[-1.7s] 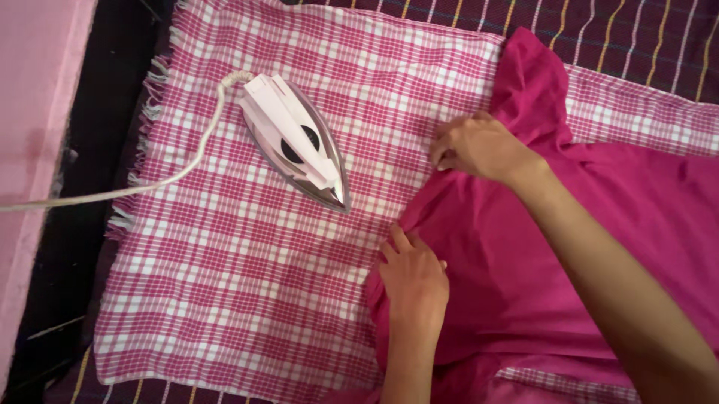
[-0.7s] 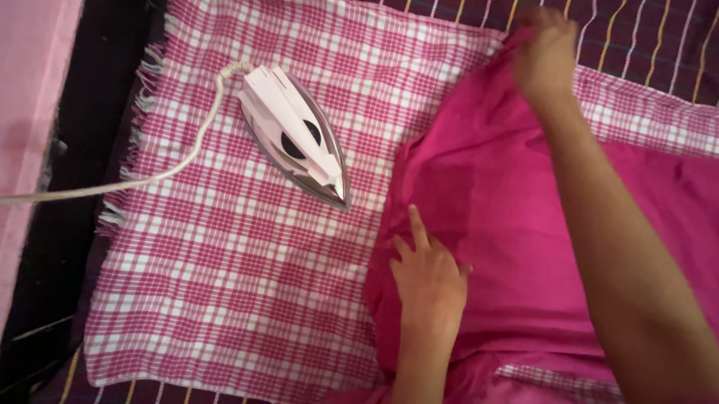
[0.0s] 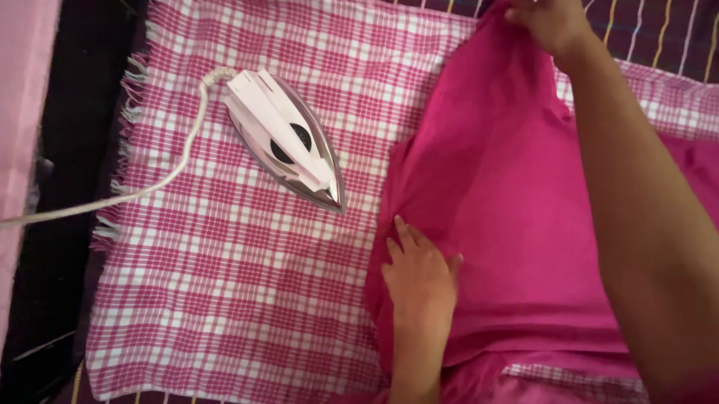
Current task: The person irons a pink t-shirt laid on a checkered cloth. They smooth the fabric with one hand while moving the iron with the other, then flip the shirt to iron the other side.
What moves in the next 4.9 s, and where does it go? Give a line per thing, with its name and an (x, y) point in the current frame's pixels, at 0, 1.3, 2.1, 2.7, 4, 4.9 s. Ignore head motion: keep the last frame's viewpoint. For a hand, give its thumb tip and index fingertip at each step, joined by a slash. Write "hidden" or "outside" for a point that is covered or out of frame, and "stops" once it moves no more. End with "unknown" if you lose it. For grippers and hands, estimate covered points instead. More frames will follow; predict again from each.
pink t-shirt: (539, 230) (549, 242) (544, 234) (543, 237) (570, 237) (568, 235)
left hand: (458, 257)/(406, 227) (424, 261)/(379, 225) (425, 263)/(380, 225) (420, 270)/(381, 225) (421, 138)/(412, 122) (414, 122)/(424, 109)
right hand: (521, 7)/(526, 1) outside outside outside (667, 223)/(701, 201) (665, 220)/(699, 197)

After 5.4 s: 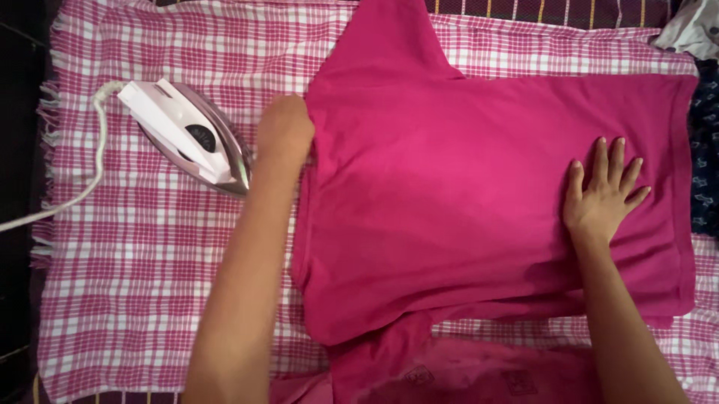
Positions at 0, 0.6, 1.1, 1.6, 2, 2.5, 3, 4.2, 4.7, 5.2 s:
pink t-shirt: (483, 193) (484, 195) (488, 196) (489, 192) (487, 193) (482, 202) (465, 207) (417, 203) stops
white corded clothes iron: (189, 136) (189, 136) (189, 136) (189, 136) (189, 136) (189, 136) (189, 136) (175, 123) (258, 79) (299, 148)
left hand: (298, 110)/(298, 112) (286, 124)/(269, 103) (279, 146)/(271, 123) (356, 104)/(346, 85) (309, 99)/(300, 90) (311, 89)/(303, 90) (322, 134)/(325, 128) (191, 198)/(123, 153) (68, 209)/outside (58, 204)/outside
right hand: (575, 164)/(604, 140) (573, 163)/(603, 139) (574, 163)/(604, 139) (577, 162)/(608, 138) (575, 163)/(605, 138) (294, 193)/(293, 143) (285, 222)/(287, 179) (179, 127)/(186, 90) (299, 70)/(294, 24) (334, 129)/(348, 85)

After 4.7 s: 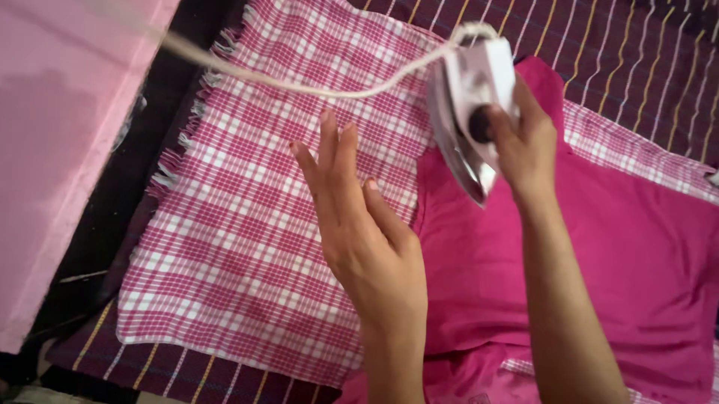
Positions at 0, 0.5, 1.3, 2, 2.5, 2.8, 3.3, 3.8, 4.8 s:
pink t-shirt: (590, 258) (590, 258) (590, 258) (590, 258) (579, 264) (582, 272) (603, 276) stops
white corded clothes iron: (474, 114) (469, 181) (465, 234) (505, 154) (525, 158) (525, 158) (525, 158) (485, 181) (467, 149)
left hand: (366, 179)/(342, 128) (371, 174)/(330, 135) (405, 190)/(382, 132) (414, 187)/(399, 137) (427, 188)/(412, 142) (431, 191)/(418, 146) (433, 189)/(421, 144) (438, 182)/(420, 141) (442, 180)/(429, 143)
right hand: (496, 117)/(507, 80) (484, 172)/(512, 140) (466, 217)/(501, 183) (517, 145)/(528, 101) (445, 345)/(448, 336) (482, 305)/(489, 287) (563, 126)/(586, 104) (485, 146)/(513, 107) (477, 107)/(515, 80)

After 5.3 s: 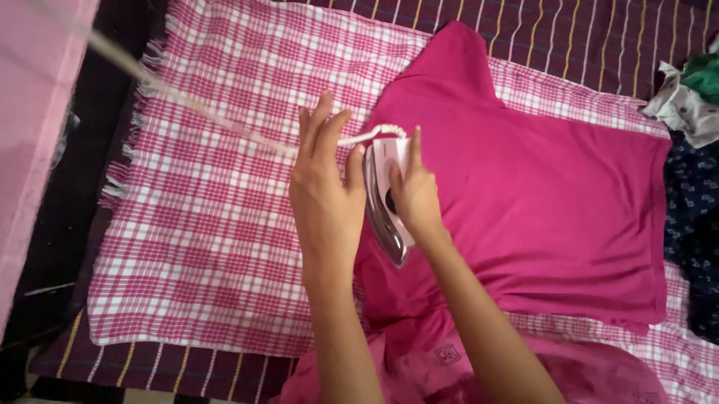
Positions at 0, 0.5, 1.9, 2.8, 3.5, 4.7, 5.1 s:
pink t-shirt: (511, 213) (511, 213) (511, 213) (511, 213) (497, 230) (496, 215) (494, 218)
white corded clothes iron: (389, 196) (420, 127) (465, 182) (460, 150) (453, 184) stops
left hand: (358, 147)/(347, 117) (372, 140)/(363, 110) (371, 153)/(373, 130) (375, 150)/(382, 130) (406, 210)/(414, 190) (458, 87)/(454, 85) (452, 81)/(449, 82)
right hand: (393, 165)/(427, 127) (418, 100)/(443, 60) (469, 167)/(480, 164) (459, 132)/(483, 123) (600, 221)/(611, 212) (603, 200)/(621, 181) (604, 197)/(623, 178)

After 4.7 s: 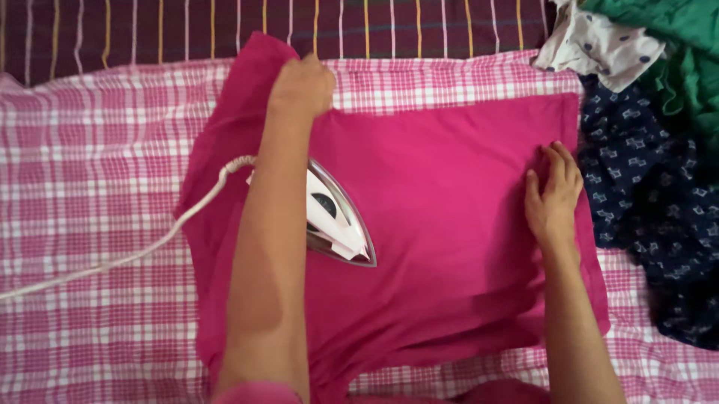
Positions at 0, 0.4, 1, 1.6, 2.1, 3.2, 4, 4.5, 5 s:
pink t-shirt: (399, 230) (404, 229) (372, 237) (401, 226) (356, 259) stops
white corded clothes iron: (320, 211) (320, 211) (320, 211) (320, 211) (263, 196) (386, 166) (438, 169) (442, 157) (462, 182)
left hand: (325, 95)/(322, 93) (319, 89)/(319, 90) (306, 87)/(303, 87) (333, 84)/(334, 74) (211, 209)/(168, 154) (195, 294)/(169, 250) (201, 287)/(166, 235) (202, 272)/(174, 225) (208, 271)/(182, 227)
right hand: (531, 176)/(546, 148) (532, 172)/(547, 144) (525, 186)/(551, 155) (543, 191)/(552, 167) (307, 228)/(310, 209) (394, 167)/(419, 133) (451, 173)/(478, 135) (457, 166)/(479, 126) (479, 191)/(510, 152)

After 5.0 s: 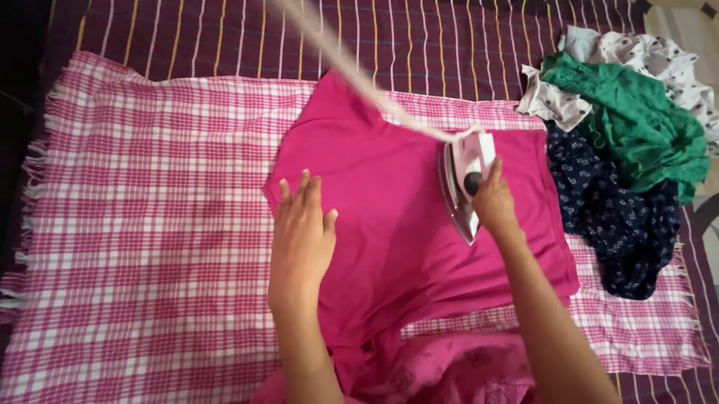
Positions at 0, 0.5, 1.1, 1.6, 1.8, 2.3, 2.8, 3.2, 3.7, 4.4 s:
white corded clothes iron: (466, 182) (475, 152) (445, 205) (433, 152) (440, 181) (480, 171) (496, 138) (473, 183) (499, 133) (487, 148)
right hand: (482, 186)/(504, 158) (489, 155)/(510, 127) (461, 211)/(481, 180) (446, 157)/(466, 130) (454, 187)/(468, 161) (498, 178)/(512, 146) (515, 140)/(521, 111) (483, 189)/(501, 168) (521, 128)/(517, 110) (508, 141)/(507, 126)

